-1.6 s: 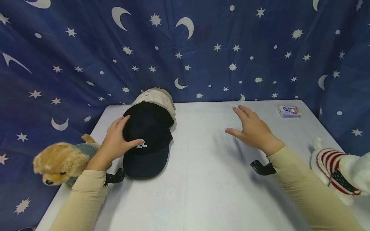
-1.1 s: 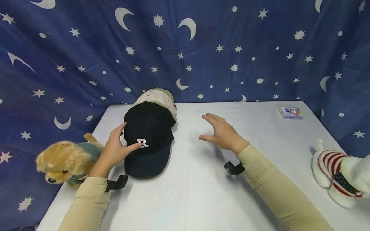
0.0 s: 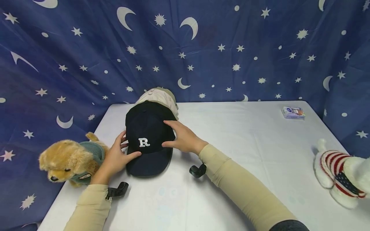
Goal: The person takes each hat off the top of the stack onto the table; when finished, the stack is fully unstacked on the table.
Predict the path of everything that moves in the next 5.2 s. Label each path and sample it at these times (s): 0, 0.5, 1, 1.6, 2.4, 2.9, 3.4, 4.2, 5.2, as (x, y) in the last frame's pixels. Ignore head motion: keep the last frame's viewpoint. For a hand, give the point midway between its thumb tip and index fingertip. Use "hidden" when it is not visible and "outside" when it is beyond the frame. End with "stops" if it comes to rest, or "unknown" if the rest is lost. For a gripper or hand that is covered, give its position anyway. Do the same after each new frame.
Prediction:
navy cap with white R: (150, 142) (150, 142) (150, 142) (149, 144) (162, 143) (179, 144) (193, 143) (221, 137) (247, 122)
left hand: (132, 140) (132, 145) (133, 146) (133, 147) (142, 147) (159, 149) (173, 149) (199, 144) (227, 128)
right hand: (163, 132) (160, 128) (157, 128) (153, 132) (171, 124) (192, 124) (208, 123) (237, 121) (263, 104)

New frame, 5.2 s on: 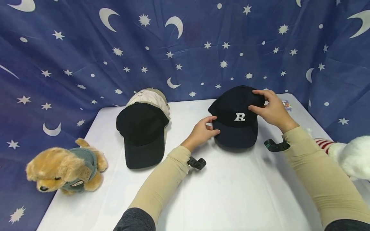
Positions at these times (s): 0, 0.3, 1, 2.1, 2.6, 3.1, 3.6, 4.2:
navy cap with white R: (236, 117) (240, 114) (245, 108) (251, 107) stops
left hand: (218, 124) (222, 121) (228, 117) (236, 115) (240, 117) (238, 117) (230, 116) (208, 117)
right hand: (250, 99) (254, 96) (256, 89) (262, 91) (265, 91) (265, 90) (267, 90) (252, 99)

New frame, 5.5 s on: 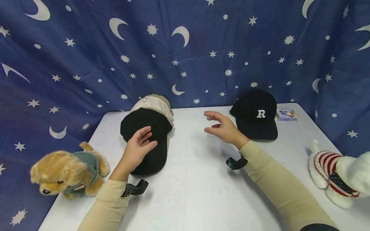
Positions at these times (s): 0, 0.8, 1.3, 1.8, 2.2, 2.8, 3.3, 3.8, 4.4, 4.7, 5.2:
left hand: (153, 134) (143, 141) (134, 146) (130, 147) (130, 149) (132, 150) (132, 150) (131, 151) (130, 151) (130, 151) (132, 154)
right hand: (204, 121) (189, 124) (180, 124) (171, 125) (167, 126) (158, 128) (156, 128) (156, 129) (157, 124) (154, 122) (152, 125)

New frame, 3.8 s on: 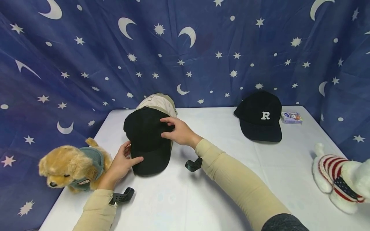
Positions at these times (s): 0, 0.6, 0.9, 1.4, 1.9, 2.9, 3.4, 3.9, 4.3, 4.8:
plain black cap: (149, 140) (149, 141) (149, 141) (150, 142) (152, 139) (176, 127) (188, 126) (200, 126) (209, 125) (215, 122)
left hand: (135, 148) (134, 148) (134, 149) (136, 151) (137, 150) (157, 151) (168, 148) (181, 147) (191, 144) (199, 140)
right hand: (160, 127) (162, 123) (159, 121) (157, 124) (161, 118) (187, 102) (203, 102) (215, 102) (224, 101) (230, 99)

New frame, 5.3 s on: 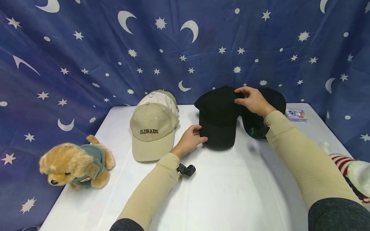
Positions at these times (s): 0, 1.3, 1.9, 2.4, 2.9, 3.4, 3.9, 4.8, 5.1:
plain black cap: (219, 118) (228, 114) (224, 112) (221, 111) stops
left hand: (203, 132) (216, 128) (211, 126) (208, 125) (208, 125) (208, 123) (201, 123) (176, 130) (165, 131)
right hand: (234, 97) (242, 92) (237, 90) (232, 90) (232, 92) (234, 95) (233, 100) (218, 115) (206, 119)

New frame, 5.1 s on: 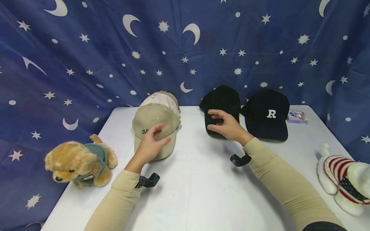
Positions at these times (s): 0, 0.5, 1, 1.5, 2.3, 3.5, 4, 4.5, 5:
khaki COLORADO cap: (155, 132) (155, 132) (155, 132) (155, 132) (154, 132) (161, 135) (185, 137) (209, 140) (229, 143)
left hand: (166, 131) (143, 132) (136, 138) (138, 140) (139, 141) (143, 139) (167, 144) (191, 146) (209, 149)
right hand: (207, 119) (193, 124) (179, 127) (171, 125) (164, 125) (172, 124) (198, 124) (223, 126) (244, 130)

